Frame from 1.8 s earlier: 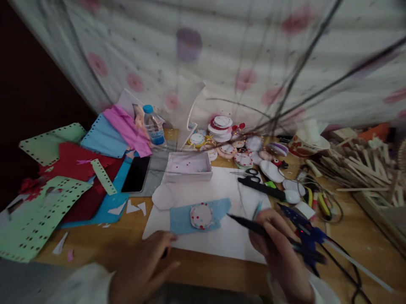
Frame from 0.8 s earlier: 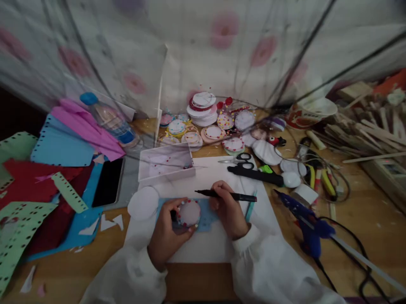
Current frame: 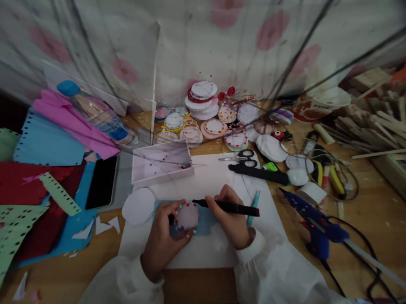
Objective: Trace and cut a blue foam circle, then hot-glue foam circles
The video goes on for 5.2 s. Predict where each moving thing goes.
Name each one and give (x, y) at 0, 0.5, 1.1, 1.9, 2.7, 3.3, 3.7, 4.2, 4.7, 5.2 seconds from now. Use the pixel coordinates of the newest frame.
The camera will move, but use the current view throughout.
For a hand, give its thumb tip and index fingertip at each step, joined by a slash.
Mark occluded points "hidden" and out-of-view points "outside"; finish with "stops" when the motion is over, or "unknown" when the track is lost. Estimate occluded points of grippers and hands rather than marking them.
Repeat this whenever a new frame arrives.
black marker pen: (227, 207) (229, 212) (225, 218) (226, 219) (235, 227) (240, 237) (233, 230) (223, 250) (218, 249) (231, 241)
right hand: (208, 196)/(220, 204) (211, 200)/(221, 211) (208, 208)/(218, 217) (208, 209)/(219, 217) (214, 214)/(227, 225) (219, 224)/(230, 234) (213, 226)/(219, 228) (205, 253)/(202, 247) (202, 250)/(198, 245) (211, 238)/(213, 236)

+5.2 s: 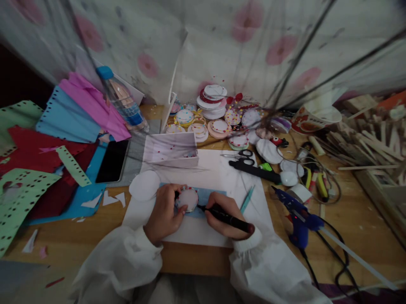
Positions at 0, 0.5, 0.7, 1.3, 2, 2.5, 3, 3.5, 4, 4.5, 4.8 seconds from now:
black marker pen: (225, 218) (223, 220) (222, 221) (227, 207) (244, 245) (250, 227) (251, 211) (186, 178) (185, 179) (190, 178) (195, 177)
black marker cap: (177, 194) (177, 194) (177, 194) (175, 196) (160, 207) hidden hidden hidden hidden hidden hidden
white foam disc with colored beads: (188, 199) (188, 199) (188, 199) (186, 201) (185, 209) (185, 206) (188, 205) hidden hidden hidden (182, 202)
left hand: (183, 206)/(183, 194) (184, 206)/(184, 192) (183, 206)/(183, 193) (182, 207)/(182, 190) (166, 211)/(164, 209) (197, 230)/(199, 217) (200, 234)/(200, 209) (210, 251)/(201, 218) stops
right hand: (208, 215)/(211, 213) (207, 216)/(209, 214) (206, 217)/(208, 215) (213, 197)/(216, 194) (225, 221)/(229, 217) (229, 203)/(232, 200) (233, 189)/(231, 190) (177, 185)/(178, 186) (176, 189)/(177, 189) (180, 184)/(182, 186) (185, 181)/(188, 184)

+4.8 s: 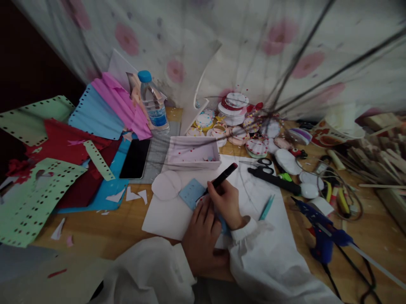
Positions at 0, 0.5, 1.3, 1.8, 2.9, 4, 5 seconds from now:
black marker pen: (218, 180) (230, 179) (200, 184) (200, 182) (303, 268) hidden hidden
white foam disc with colored beads: (202, 203) (205, 203) hidden hidden (226, 214) stops
left hand: (233, 253)/(221, 219) (232, 253)/(220, 223) (237, 251)/(223, 226) (235, 250)/(224, 225) (209, 236)/(206, 232) unknown
right hand: (209, 182)/(210, 186) (216, 181)/(217, 185) (193, 195)/(195, 197) (193, 193)/(195, 194) (283, 239)/(273, 231) unknown

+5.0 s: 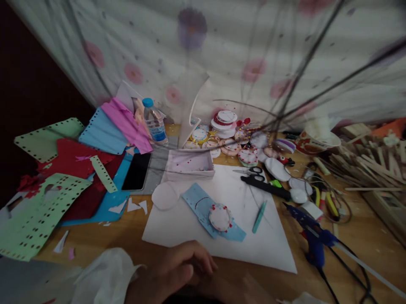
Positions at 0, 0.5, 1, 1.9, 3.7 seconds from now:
black marker pen: hidden hidden (180, 250) (148, 184) (145, 193)
light blue foam strip: (206, 213) (206, 213) (206, 213) (211, 210) (185, 227)

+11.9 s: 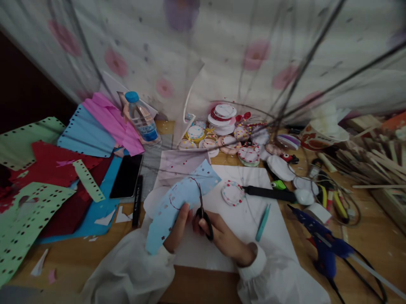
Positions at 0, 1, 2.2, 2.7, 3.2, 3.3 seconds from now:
black-handled scissors: (202, 211) (211, 209) (214, 209) (218, 210) (220, 211) (221, 211)
right hand: (199, 220)/(199, 234) (210, 218)/(211, 231) (215, 217)/(215, 232) (218, 219)/(224, 234) (221, 220)/(229, 237) (223, 221)/(230, 238)

